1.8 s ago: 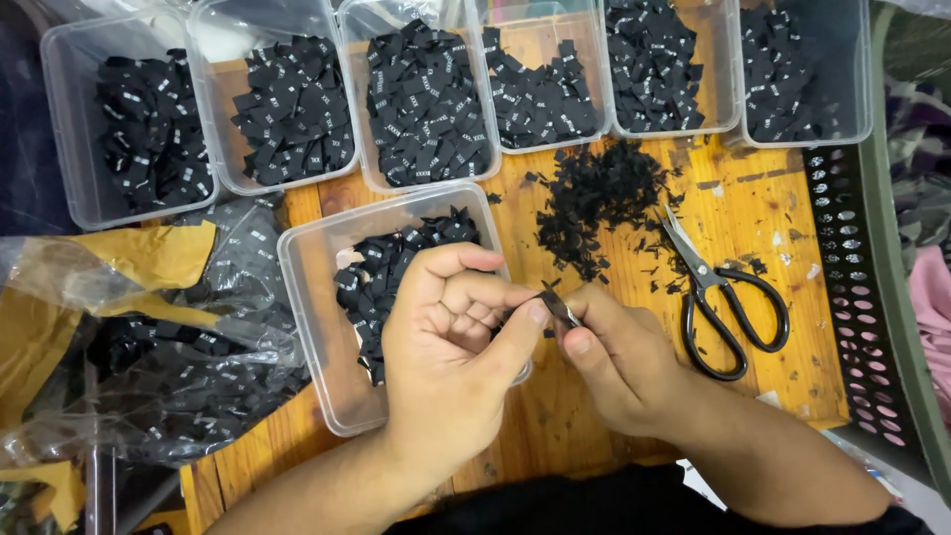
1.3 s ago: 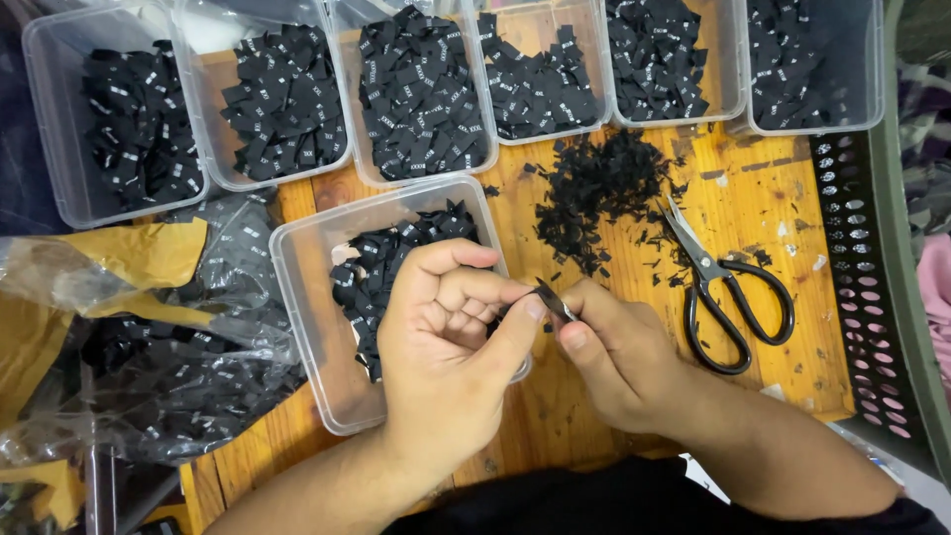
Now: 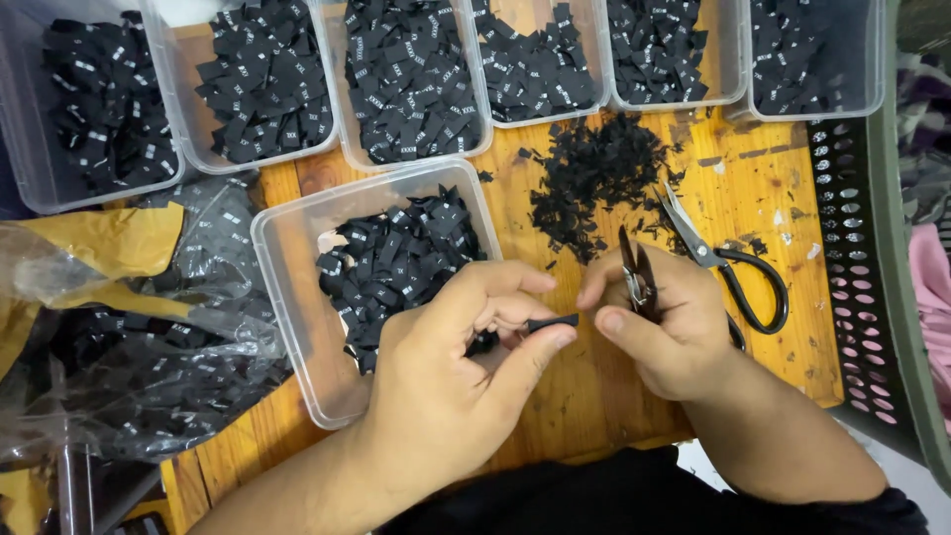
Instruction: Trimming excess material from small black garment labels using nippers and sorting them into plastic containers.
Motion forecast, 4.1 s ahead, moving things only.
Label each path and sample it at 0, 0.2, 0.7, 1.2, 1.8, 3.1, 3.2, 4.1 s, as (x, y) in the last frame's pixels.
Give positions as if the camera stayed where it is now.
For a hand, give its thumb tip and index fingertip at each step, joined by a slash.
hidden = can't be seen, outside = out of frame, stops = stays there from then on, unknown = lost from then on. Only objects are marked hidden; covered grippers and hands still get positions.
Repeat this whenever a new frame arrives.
small metal thread nippers: (637, 281) (610, 298) (573, 310) (571, 308) (565, 305) (564, 305) (561, 303) (616, 292)
black garment label: (551, 321) (528, 298) (539, 297) (535, 299) (529, 293) (528, 294) (526, 294) (538, 337)
left hand: (566, 330)/(546, 291) (540, 305)/(546, 278) (534, 311)/(538, 296) (532, 311)/(535, 302) (527, 303)/(532, 301) (528, 306)/(529, 305) (528, 306)/(529, 305) (539, 349)/(548, 295)
right hand: (599, 311)/(583, 300) (636, 307)/(589, 322) (581, 334)/(553, 324) (573, 332)/(547, 320) (568, 328)/(549, 324) (569, 323)/(553, 326) (567, 323)/(551, 323) (571, 324)/(569, 314)

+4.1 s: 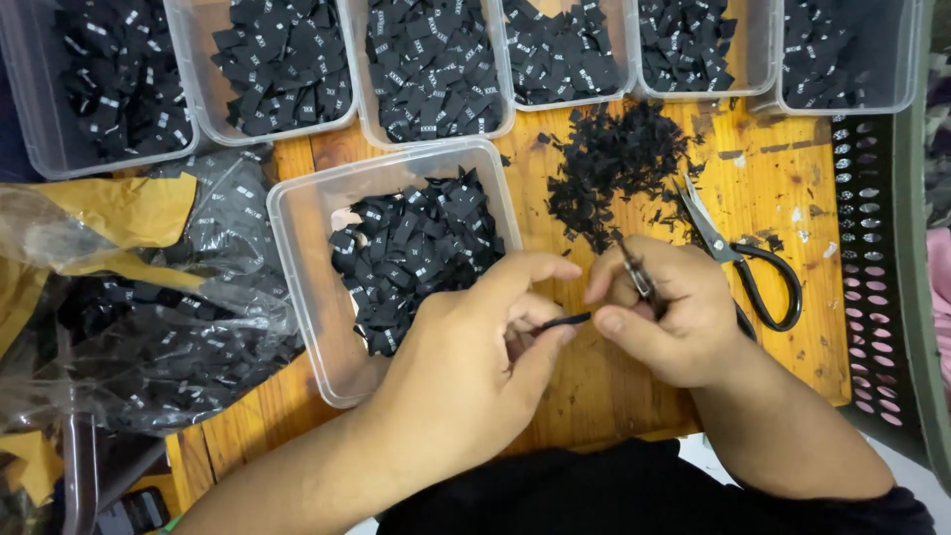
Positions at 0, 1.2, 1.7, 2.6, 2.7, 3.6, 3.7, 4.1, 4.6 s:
small metal thread nippers: (640, 279) (659, 261) (664, 274) (630, 286) (612, 288) (584, 295) stops
black garment label: (562, 321) (562, 285) (567, 289) (570, 287) (553, 281) (545, 278) stops
left hand: (562, 333)/(574, 278) (571, 298)/(572, 283) (574, 301)/(578, 256) (570, 294)/(569, 287) (558, 286)/(554, 286) (551, 284)/(557, 282) (552, 286)/(559, 281) stops
right hand: (593, 310)/(590, 301) (681, 279)/(621, 262) (615, 301)/(597, 275) (661, 300)/(594, 286) (631, 302)/(585, 297) (597, 318)/(561, 302) (598, 317)/(561, 303) (601, 313)/(564, 303) (593, 314)/(562, 300)

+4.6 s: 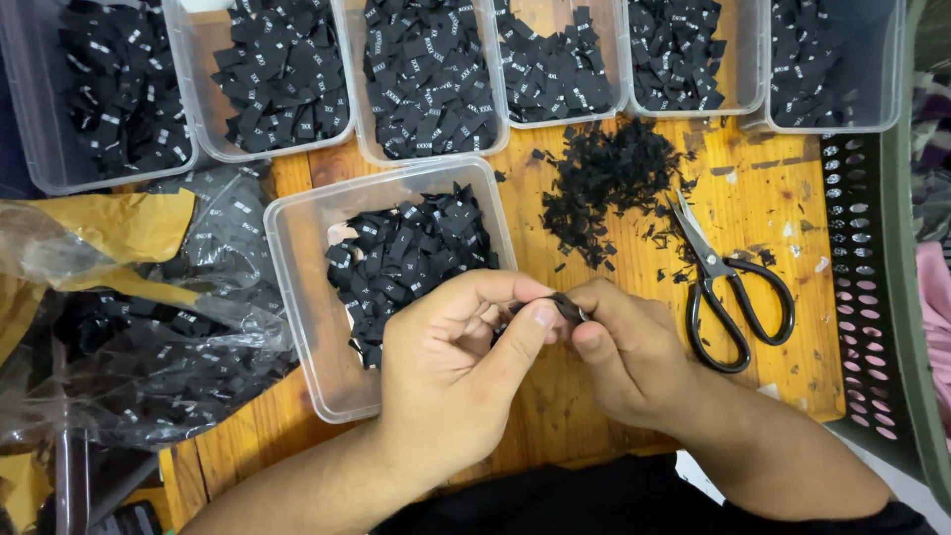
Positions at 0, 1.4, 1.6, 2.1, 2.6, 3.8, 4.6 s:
small metal thread nippers: (572, 311) (608, 264) (617, 250) (622, 240) (619, 243) (604, 252) (599, 255)
left hand: (548, 312)/(551, 301) (362, 267)/(368, 246) (345, 270)/(335, 303) (327, 282)/(336, 289) (363, 265)/(384, 266) (347, 286)/(364, 299) (352, 254)/(368, 269)
right hand: (585, 335)/(555, 318) (597, 273)/(607, 305) (600, 264)/(622, 217) (605, 240)/(625, 206) (602, 244)/(629, 184) (588, 259)/(603, 196) (584, 263)/(596, 199)

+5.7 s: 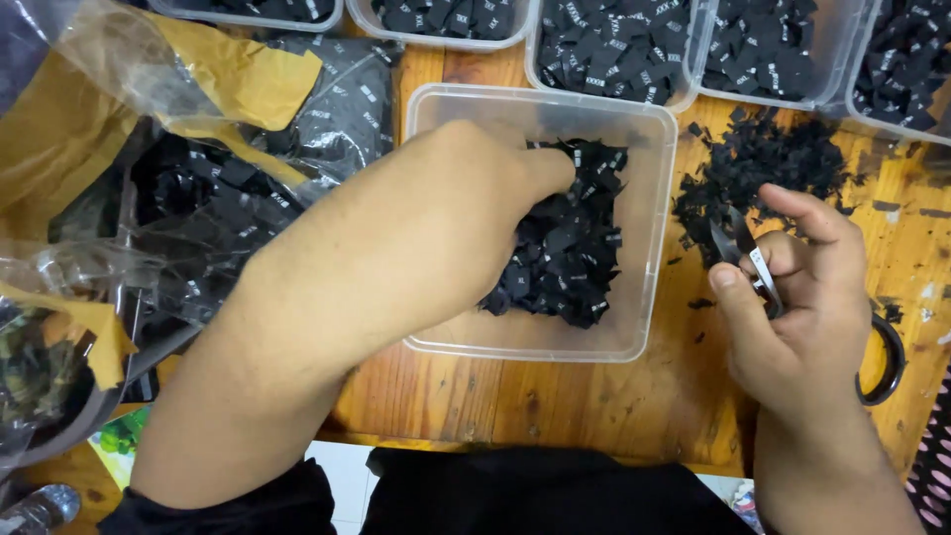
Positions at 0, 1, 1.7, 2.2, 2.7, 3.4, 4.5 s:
small metal thread nippers: (753, 265) (761, 271) (765, 272) (763, 271) (762, 273) (746, 360) (758, 358)
small bunch of black garment labels: hidden hidden hidden hidden (557, 217) (701, 333) (620, 298)
left hand: (437, 227)/(494, 232) (470, 241)/(477, 271) (453, 228)/(474, 255) (415, 229)/(453, 255) (539, 200)/(532, 229) (699, 337)/(702, 348) (704, 278)/(696, 286)
right hand: (728, 265)/(770, 198) (732, 271)/(780, 206) (735, 270)/(781, 204) (735, 269)/(779, 202) (736, 273)/(776, 203) (673, 352)/(676, 319) (687, 354)/(711, 252)

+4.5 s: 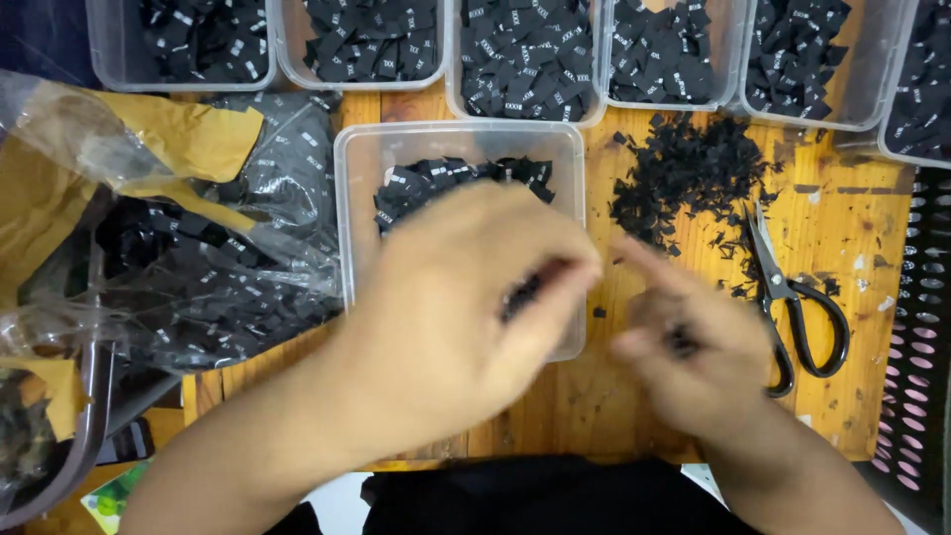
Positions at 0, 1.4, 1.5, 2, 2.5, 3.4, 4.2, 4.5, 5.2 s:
small metal thread nippers: (681, 340) (628, 303) (626, 300) (637, 306) (650, 319) (661, 318) (700, 280) (703, 280) (703, 290)
small bunch of black garment labels: (520, 296) hidden hidden (513, 238) (581, 284) (577, 296) hidden hidden hidden
left hand: (586, 270)/(585, 278) (489, 266)/(503, 266) (494, 257)/(503, 265) (522, 255)/(510, 253) (568, 292)/(557, 309) (567, 322)/(561, 311) (471, 206)/(487, 181) (531, 209)/(529, 170) (532, 278)/(528, 287)
right hand: (617, 344)/(632, 249) (588, 299)/(610, 216) (590, 296)/(610, 214) (594, 302)/(608, 227) (595, 313)/(604, 316) (610, 307)/(609, 300) (659, 278)/(644, 278) (662, 269)/(653, 259) (660, 277)/(654, 259)

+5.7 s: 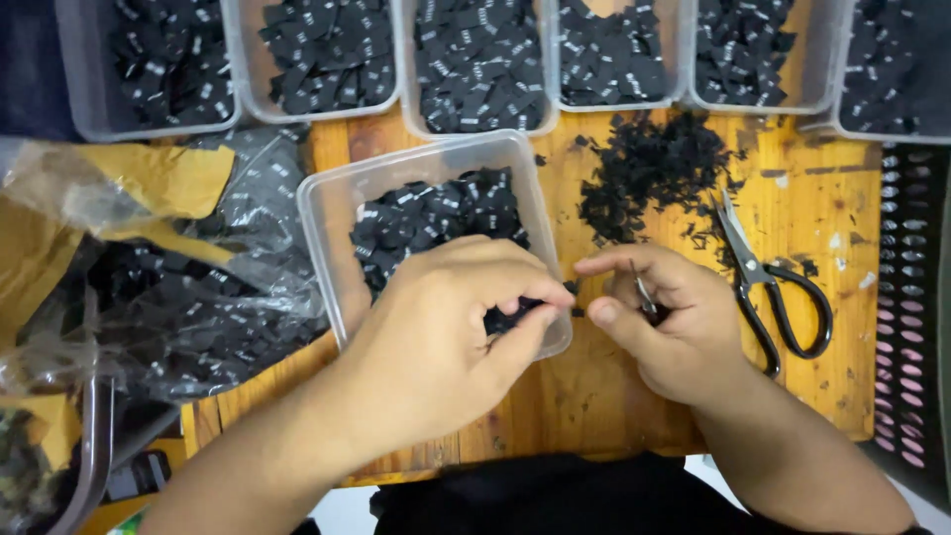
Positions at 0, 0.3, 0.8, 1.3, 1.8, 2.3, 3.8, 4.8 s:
small metal thread nippers: (646, 300) (646, 293) (653, 283) (648, 302) (658, 281) (645, 310) (602, 312) (604, 310)
small bunch of black garment labels: (513, 314) (572, 298) (558, 295) (561, 303) (559, 305) (557, 309) (576, 302) (568, 302)
left hand: (551, 306)/(569, 312) (566, 309)/(591, 305) (543, 301)/(564, 281) (546, 310)/(543, 302) (543, 310)/(543, 301) (569, 312)/(580, 317) (572, 312)/(589, 322) (573, 309)/(585, 308)
right hand: (594, 302)/(586, 270) (596, 290)/(591, 290) (610, 275)/(601, 275) (590, 323)/(582, 287) (615, 276)/(603, 229) (593, 310)/(591, 307) (611, 329)/(601, 352) (616, 327)/(603, 337)

